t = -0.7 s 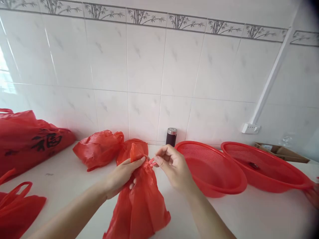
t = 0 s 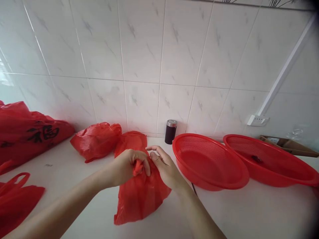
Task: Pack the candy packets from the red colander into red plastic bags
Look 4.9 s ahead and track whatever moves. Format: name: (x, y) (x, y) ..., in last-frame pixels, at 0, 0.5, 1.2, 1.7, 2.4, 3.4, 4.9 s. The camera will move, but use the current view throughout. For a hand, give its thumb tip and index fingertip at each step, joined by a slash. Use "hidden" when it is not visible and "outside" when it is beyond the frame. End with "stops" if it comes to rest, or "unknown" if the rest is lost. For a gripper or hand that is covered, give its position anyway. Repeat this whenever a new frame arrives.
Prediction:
small red plastic bag of candy: (141, 193) (151, 192) (143, 194) (144, 194) (145, 192) (143, 197) (146, 193)
left hand: (139, 169)/(149, 176) (138, 166)/(152, 161) (140, 169)/(149, 171) (142, 174)/(142, 161) (143, 172)/(152, 159) unknown
right hand: (153, 151)/(147, 151) (155, 157)/(147, 160) (147, 163)/(145, 168) (155, 155)/(155, 159) (150, 154)/(147, 157) (152, 164)/(153, 158) (159, 178)/(159, 170)

